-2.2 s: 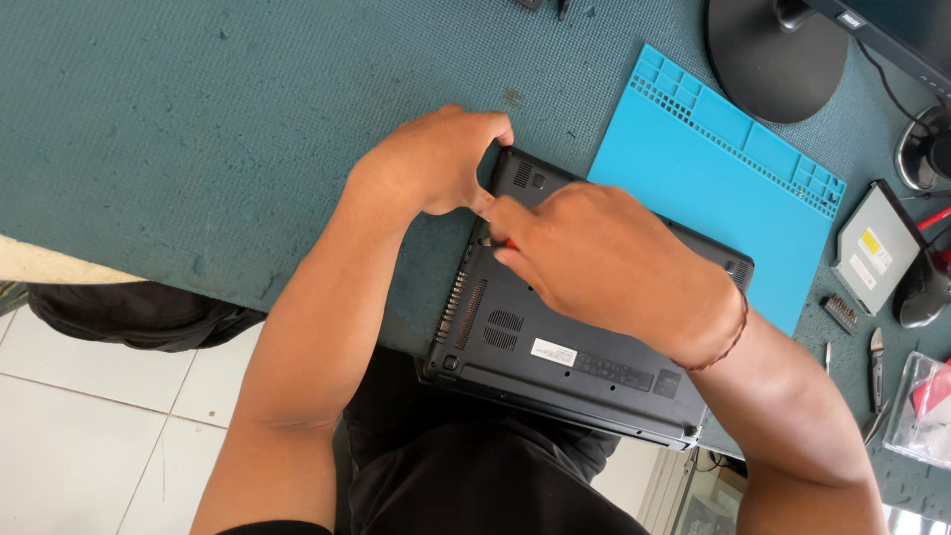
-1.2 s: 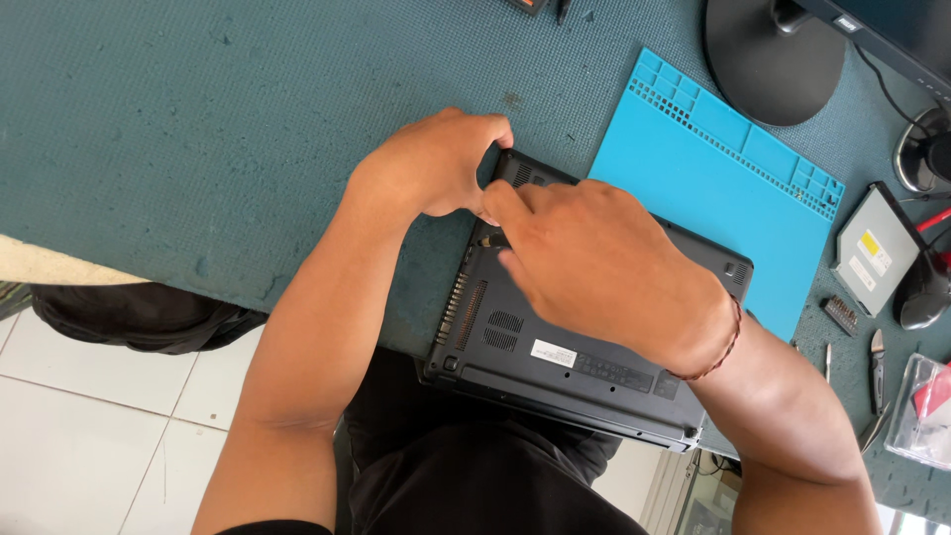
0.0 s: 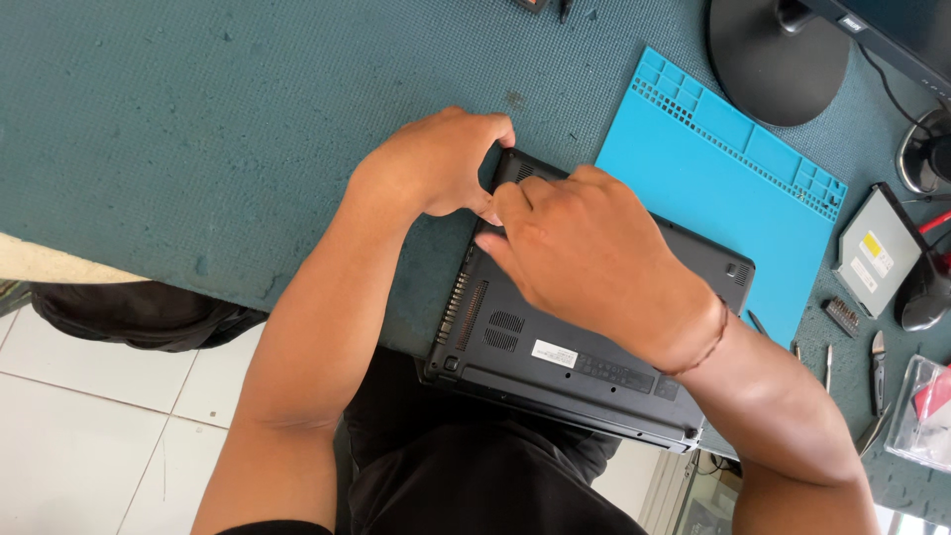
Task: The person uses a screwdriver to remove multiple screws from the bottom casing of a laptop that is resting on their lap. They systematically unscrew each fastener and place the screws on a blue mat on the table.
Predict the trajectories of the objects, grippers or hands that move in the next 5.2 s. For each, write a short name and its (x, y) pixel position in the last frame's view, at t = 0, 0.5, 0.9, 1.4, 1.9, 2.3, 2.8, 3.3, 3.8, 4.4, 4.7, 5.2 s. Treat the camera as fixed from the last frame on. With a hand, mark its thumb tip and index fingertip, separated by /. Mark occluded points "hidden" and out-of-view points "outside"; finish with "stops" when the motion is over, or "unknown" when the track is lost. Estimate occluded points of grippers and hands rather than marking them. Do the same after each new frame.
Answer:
black and red screwdriver: (507, 230) (502, 244) (505, 244) (509, 245) (507, 245) (507, 247) (540, 254) (652, 261) (652, 250) stops
tiny black screw: hidden hidden hidden hidden hidden hidden hidden hidden hidden (637, 228) (635, 222) (609, 185)
left hand: (497, 224)/(503, 150) (495, 214)/(503, 148) (498, 220)/(504, 149) (500, 223)/(502, 150) (504, 226)/(504, 147) (501, 222)/(504, 147) (501, 225)/(510, 145) (610, 254)/(628, 232) (626, 230)/(637, 223) (635, 229)/(635, 227) (628, 221)/(629, 219) (598, 184)/(594, 177)
right hand: (485, 238)/(529, 225) (506, 261)/(489, 220) (511, 265)/(495, 213) (510, 252)/(517, 229) (507, 254)/(513, 225) (499, 258)/(497, 215) (524, 259)/(532, 249) (671, 250)/(653, 269) (668, 239)/(650, 247) (660, 246)/(647, 248) (664, 250)/(654, 250) (671, 251)/(661, 247)

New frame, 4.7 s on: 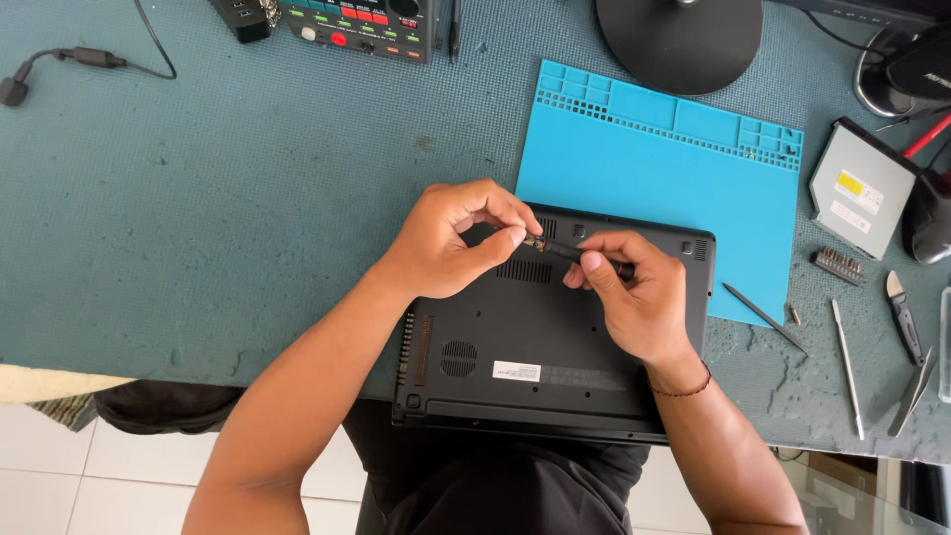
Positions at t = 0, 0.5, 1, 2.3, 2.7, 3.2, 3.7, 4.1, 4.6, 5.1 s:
black and red screwdriver: (574, 254) (576, 251) (584, 250) (508, 302) (498, 305) (485, 310) stops
tiny black screw: (528, 233) (500, 204) (515, 229) (462, 313) (458, 313) hidden hidden hidden hidden hidden
left hand: (520, 234)/(521, 232) (490, 206)/(483, 201) (507, 236)/(509, 226) (473, 275)/(492, 210) (467, 293)/(494, 215) (467, 295)/(492, 216) (464, 293)/(492, 217) (466, 294)/(491, 218) (475, 284)/(491, 219) (465, 295)/(491, 219)
right hand: (584, 249)/(577, 250) (593, 248)/(583, 246) (603, 248)/(599, 241) (500, 311)/(503, 300) (492, 312)/(499, 305) (469, 319)/(517, 318) (531, 328)/(507, 320) (480, 324)/(529, 327) (472, 343)/(453, 279) (484, 319)/(537, 322)

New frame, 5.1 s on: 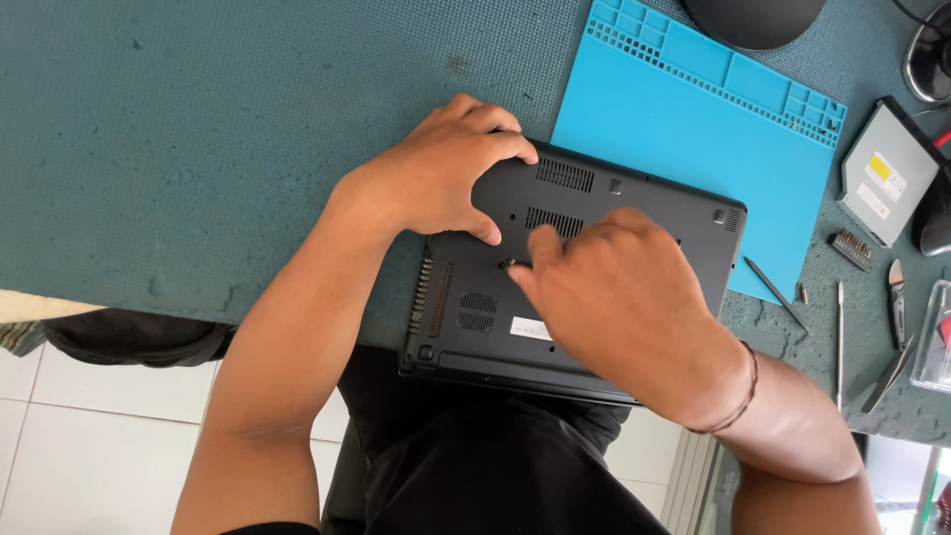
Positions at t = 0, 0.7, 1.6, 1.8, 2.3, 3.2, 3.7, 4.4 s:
black and red screwdriver: (522, 265) (518, 268) (516, 266) (517, 268) (541, 266) (750, 223) (749, 239) (721, 227)
left hand: (492, 245)/(529, 163) (492, 244)/(528, 163) (492, 244)/(527, 164) (492, 244)/(527, 164) (502, 239)/(530, 162) (691, 221)/(706, 215) (692, 228)/(702, 229) (696, 233)/(714, 220)
right hand: (519, 273)/(579, 281) (511, 281)/(572, 291) (575, 278)/(543, 267) (530, 284)/(548, 265) (525, 278)/(556, 266) (744, 236)/(770, 228) (750, 240)/(763, 242) (734, 221)/(750, 214)

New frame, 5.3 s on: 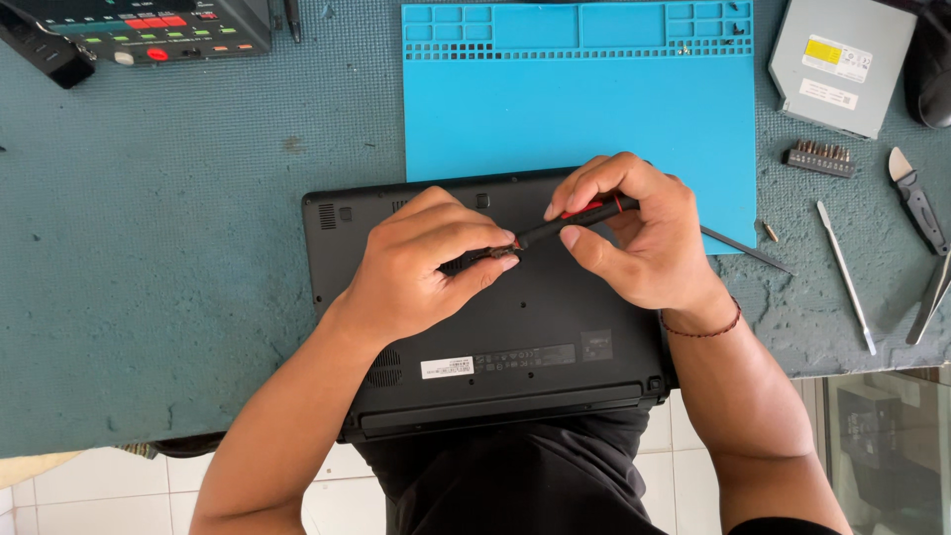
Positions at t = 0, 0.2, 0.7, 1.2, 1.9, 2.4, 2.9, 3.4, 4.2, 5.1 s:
black and red screwdriver: (559, 224) (556, 223) (544, 222) (550, 223) (579, 205) (572, 200) (573, 204) (555, 214) (570, 297) (541, 316)
tiny black screw: hidden hidden hidden (492, 218) (486, 219) (480, 212) (484, 217) (497, 253) (516, 308) (512, 318)
left hand: (512, 251)/(513, 238) (515, 252)/(513, 238) (499, 223)/(500, 219) (481, 213)/(490, 214) (485, 229)/(473, 216) (476, 220)/(467, 210) (480, 220)/(474, 215) (488, 236)/(483, 217) (485, 325)/(511, 219) (488, 324)/(510, 218)
right hand: (561, 224)/(577, 210) (558, 223)/(575, 212) (548, 217)/(559, 216) (558, 213)/(569, 212) (602, 189)/(621, 184) (604, 174)/(611, 183) (606, 169)/(599, 193) (564, 195)/(582, 218) (570, 296)/(575, 291) (542, 318)/(548, 307)

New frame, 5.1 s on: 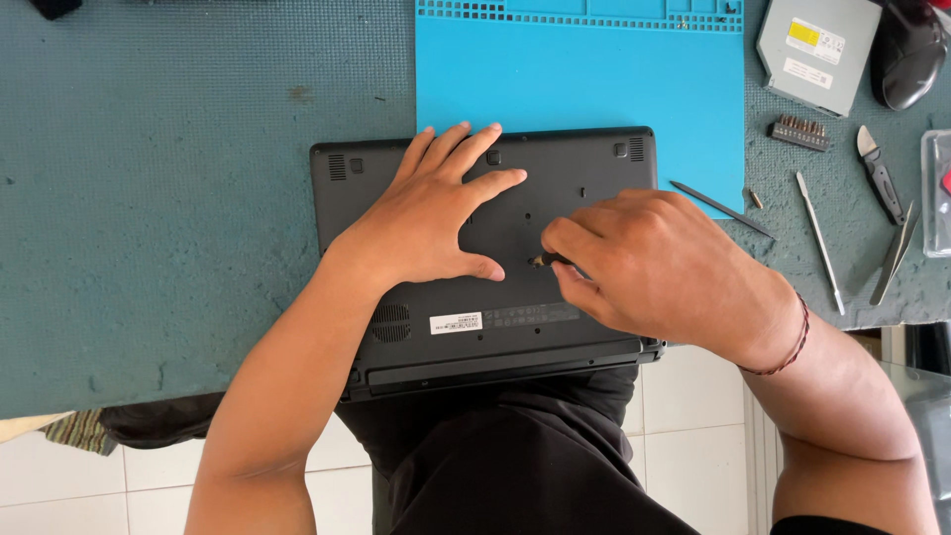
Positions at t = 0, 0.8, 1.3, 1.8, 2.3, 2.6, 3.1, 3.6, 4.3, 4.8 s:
right hand: (560, 260)/(566, 249) (533, 264)/(606, 277) (548, 282)/(556, 246) (560, 277)/(576, 270) (540, 264)/(597, 274) (541, 274)/(592, 274) (550, 287)/(563, 249) (546, 281)/(582, 282) (579, 278)/(564, 257) (591, 270)/(578, 269)

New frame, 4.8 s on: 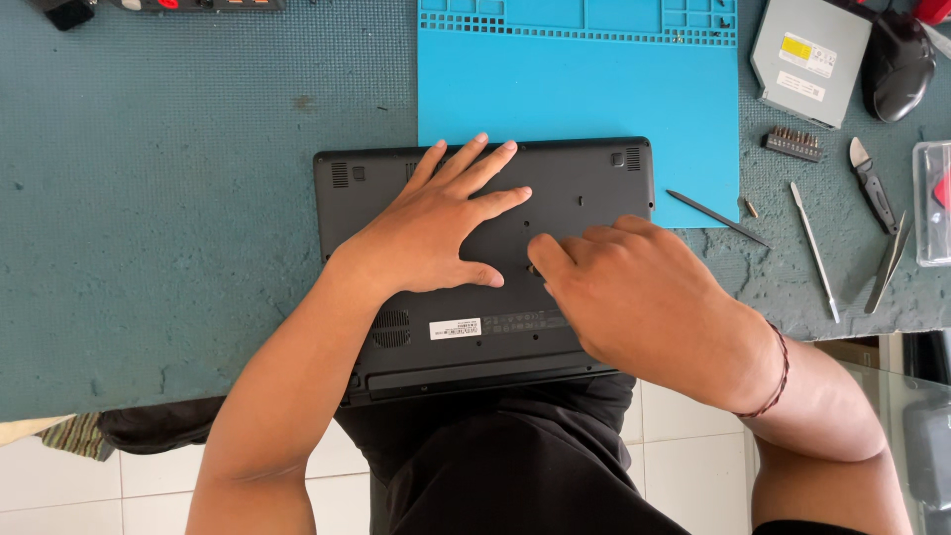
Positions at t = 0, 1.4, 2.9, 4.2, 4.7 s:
black and red screwdriver: (541, 270) (551, 270) (564, 168) (581, 158) (576, 159)
left hand: (498, 282)/(528, 192) (498, 283)/(528, 192) (508, 180)/(513, 161) (472, 143)/(481, 141) (477, 146)/(488, 145)
right hand: (590, 277)/(576, 276) (550, 279)/(588, 270) (581, 178)/(583, 161) (612, 168)/(602, 156) (606, 167)/(604, 153)

